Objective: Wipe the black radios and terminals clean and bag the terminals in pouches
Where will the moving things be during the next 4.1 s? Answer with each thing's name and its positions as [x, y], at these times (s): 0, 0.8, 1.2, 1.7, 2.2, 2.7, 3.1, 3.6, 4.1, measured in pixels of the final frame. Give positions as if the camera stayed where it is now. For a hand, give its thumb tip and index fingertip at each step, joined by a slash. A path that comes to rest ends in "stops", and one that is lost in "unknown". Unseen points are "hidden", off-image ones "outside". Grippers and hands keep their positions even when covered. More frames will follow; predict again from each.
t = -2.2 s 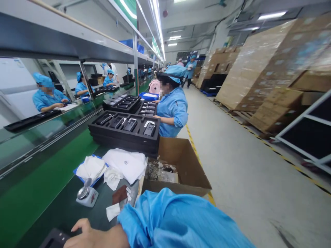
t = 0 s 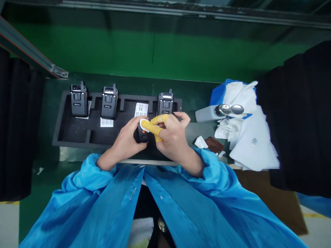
black radio: [143, 132] [144, 133] [145, 132] [143, 135] [144, 134] [139, 112] [135, 107] stops
black radio: [109, 102] [109, 102] [109, 102] [109, 102] [109, 102] [109, 102] [107, 102] [111, 108] [111, 127]
small white wipe: [144, 124] [145, 129] [152, 125] [143, 129] [144, 126] [164, 127] [168, 131] [153, 111] [109, 121]
left hand: [144, 138]/[147, 119] [146, 139]/[150, 121] [147, 138]/[150, 119] [147, 139]/[151, 121] [147, 138]/[150, 120] [147, 117]/[137, 100] [135, 100]/[125, 86] [117, 116]/[108, 98] [116, 133]/[114, 116]
right hand: [158, 129]/[143, 128] [157, 132]/[143, 135] [162, 127]/[150, 129] [155, 129]/[147, 134] [158, 126]/[145, 127] [176, 133]/[164, 130] [181, 139]/[168, 136] [162, 113]/[149, 111] [122, 123]/[112, 127]

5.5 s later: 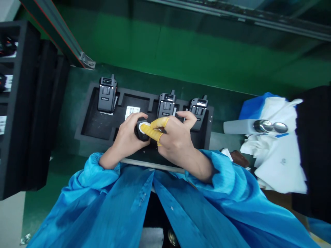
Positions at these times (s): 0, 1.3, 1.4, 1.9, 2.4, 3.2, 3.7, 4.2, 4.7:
black radio: [142, 130] [134, 95] stops
black radio: [107, 94] [104, 92] [106, 90] [108, 111] [111, 121] [113, 121] [110, 121] [112, 119] [110, 109]
small white wipe: [143, 127] [175, 137] [175, 137] [149, 121] [111, 117] [114, 116] [107, 114] [119, 117] [180, 117]
left hand: [146, 135]/[148, 119] [138, 88]/[123, 72] [131, 87]/[110, 69] [112, 121]/[107, 97] [112, 128]/[112, 110] stops
right hand: [158, 130]/[148, 136] [188, 146]/[177, 145] [186, 145]/[175, 145] [159, 124]/[146, 123] [122, 121]/[113, 125] [121, 120]/[115, 123] [115, 117]/[110, 123] [127, 124]/[125, 129] [192, 128]/[181, 125]

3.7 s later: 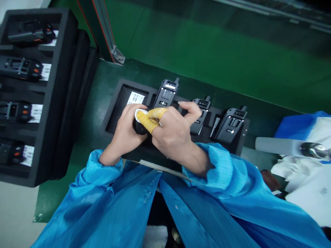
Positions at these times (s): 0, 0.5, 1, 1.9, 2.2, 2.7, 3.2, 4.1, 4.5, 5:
black radio: [140, 123] [143, 120] [139, 109] [134, 91] stops
small white wipe: [140, 115] [151, 119] [219, 128] [320, 145] [286, 128] [237, 110] [254, 109] [240, 110] [239, 106] [229, 128]
right hand: [150, 120]/[141, 125] [160, 128]/[155, 133] [233, 143]/[220, 138] outside/[313, 153] [310, 143]/[287, 131] [251, 111]/[231, 118] [259, 114]/[240, 116] [255, 116]/[234, 117] [255, 110]/[235, 112] [241, 135]/[226, 130]

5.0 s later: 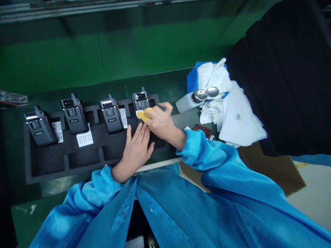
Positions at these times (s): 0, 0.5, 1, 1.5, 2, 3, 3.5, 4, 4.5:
small white wipe: [139, 114] [139, 113] [139, 112] [142, 112] [161, 122] [199, 102] [197, 95] [169, 105] [144, 113]
left hand: [151, 141]/[150, 127] [151, 141]/[149, 126] [151, 140]/[150, 127] [151, 141]/[150, 127] [150, 136]/[151, 129] [160, 139]/[152, 135] [155, 141]/[149, 140] [147, 138]/[151, 130] [148, 139]/[149, 135]
right hand: [146, 115]/[142, 115] [144, 116]/[141, 116] [145, 115]/[143, 118] [146, 114]/[144, 117] [162, 126]/[158, 118] [205, 103]/[196, 101] [200, 102]/[199, 101] unknown

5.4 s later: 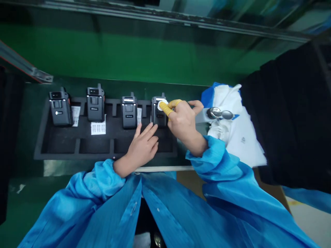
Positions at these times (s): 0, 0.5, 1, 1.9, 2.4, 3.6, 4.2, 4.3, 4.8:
small white wipe: [162, 104] [123, 100] [137, 98] [124, 101] [136, 97] [134, 113] [137, 115] [131, 116] [126, 116]
left hand: [154, 140]/[156, 140] [132, 137]/[135, 128] [132, 138]/[136, 128] [132, 137]/[135, 129] [133, 137]/[135, 129] [132, 139]/[136, 131] stops
right hand: [170, 109]/[160, 110] [128, 100]/[128, 107] [140, 100]/[141, 108] [128, 101]/[129, 108] [139, 97]/[138, 102] [139, 116]/[135, 117] [142, 119]/[140, 122] [135, 120]/[135, 124] [131, 120]/[131, 124]

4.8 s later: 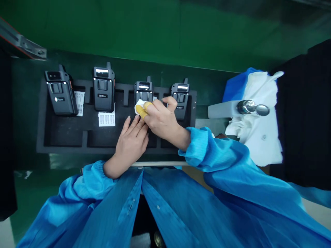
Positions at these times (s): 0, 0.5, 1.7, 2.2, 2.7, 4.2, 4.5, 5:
small white wipe: [139, 106] [154, 114] [101, 69] [116, 70] [125, 76] [110, 95] [102, 94] [113, 93]
left hand: [146, 133]/[151, 125] [147, 133]/[150, 125] [112, 124]/[113, 112] [113, 124]/[114, 112] [117, 127]/[118, 116] [115, 127]/[117, 118] [115, 127]/[117, 118] [111, 127]/[114, 120]
right hand: [146, 112]/[143, 116] [159, 119]/[154, 124] [105, 71]/[106, 78] [116, 72]/[121, 83] [129, 78]/[128, 86] [113, 101]/[117, 107] [107, 101]/[112, 108] [121, 99]/[117, 100]

